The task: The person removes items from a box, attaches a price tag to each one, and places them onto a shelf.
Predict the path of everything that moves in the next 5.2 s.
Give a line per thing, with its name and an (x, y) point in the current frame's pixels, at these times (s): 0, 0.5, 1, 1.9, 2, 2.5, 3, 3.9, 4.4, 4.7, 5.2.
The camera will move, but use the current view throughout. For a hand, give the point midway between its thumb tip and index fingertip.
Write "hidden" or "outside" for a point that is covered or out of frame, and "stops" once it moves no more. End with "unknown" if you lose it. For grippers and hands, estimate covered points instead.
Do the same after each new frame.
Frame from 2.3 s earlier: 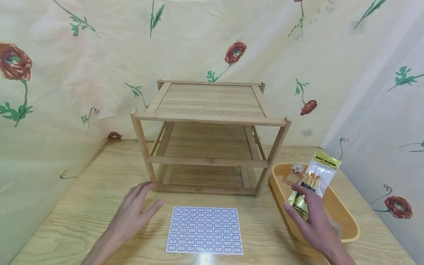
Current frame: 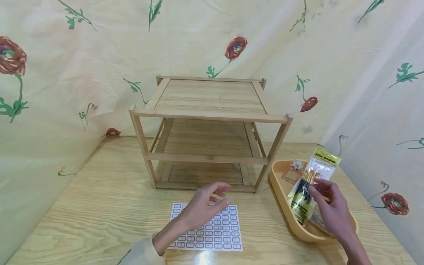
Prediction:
left hand: (238, 194) (245, 193) (252, 194) (264, 196) (265, 196) (269, 197) (273, 198) (278, 197) (283, 196) (285, 196) (287, 198)
right hand: (320, 184) (324, 185) (328, 185) (330, 188) (330, 188) (331, 189) (330, 190) (326, 188) stops

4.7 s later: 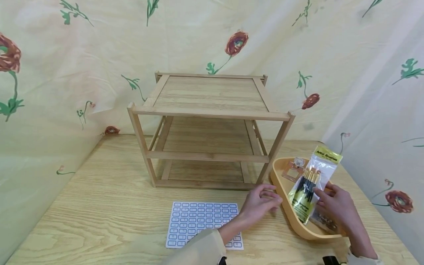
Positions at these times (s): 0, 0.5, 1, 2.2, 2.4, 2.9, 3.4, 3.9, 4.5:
yellow pack of artist brushes: (314, 183) (314, 183) (314, 183) (314, 183) (314, 184) (314, 183) (315, 183) (318, 178) (320, 174)
right hand: (327, 186) (327, 185) (326, 185) (326, 185) (326, 185) (327, 186) (328, 185) (331, 181) (334, 179)

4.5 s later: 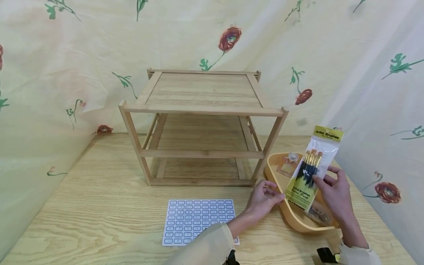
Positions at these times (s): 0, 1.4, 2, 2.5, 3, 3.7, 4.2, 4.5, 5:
yellow pack of artist brushes: (313, 169) (312, 169) (305, 177) (298, 184) (291, 190) (281, 199) (276, 204) (273, 210) (267, 216)
left hand: (288, 192) (287, 192) (281, 189) (271, 187) (254, 186) (232, 179) (223, 178) stops
right hand: (326, 172) (325, 174) (318, 182) (311, 187) (304, 193) (296, 199) (289, 206) (287, 213) (281, 216)

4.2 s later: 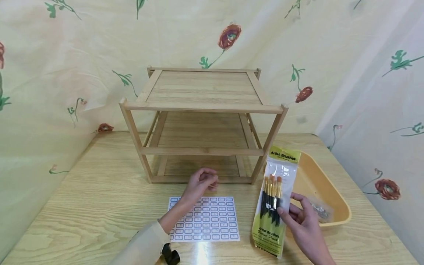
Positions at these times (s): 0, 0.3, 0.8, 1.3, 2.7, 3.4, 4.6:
yellow pack of artist brushes: (276, 200) (273, 206) (267, 212) (263, 214) (253, 218) (254, 221) (254, 221)
right hand: (289, 203) (287, 209) (280, 213) (276, 213) (268, 215) (270, 215) (272, 222)

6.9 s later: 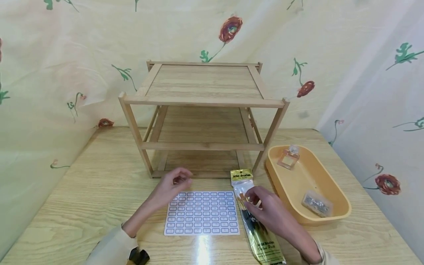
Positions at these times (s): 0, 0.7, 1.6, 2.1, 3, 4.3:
left hand: (199, 179) (189, 187) (183, 195) stops
right hand: (252, 201) (243, 197) (236, 195) (236, 197) (237, 197) (236, 191)

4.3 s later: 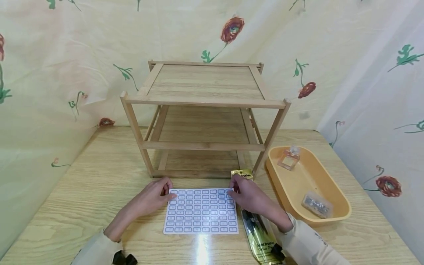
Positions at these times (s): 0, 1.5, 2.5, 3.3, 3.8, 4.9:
sheet of blue-bordered price labels: (201, 211) (207, 203) (217, 201) (211, 204) (214, 208) (215, 209)
left hand: (180, 194) (179, 183) (191, 185) (199, 187) (205, 191) (208, 191)
right hand: (236, 191) (245, 185) (256, 169) (220, 190) (213, 191) (214, 192)

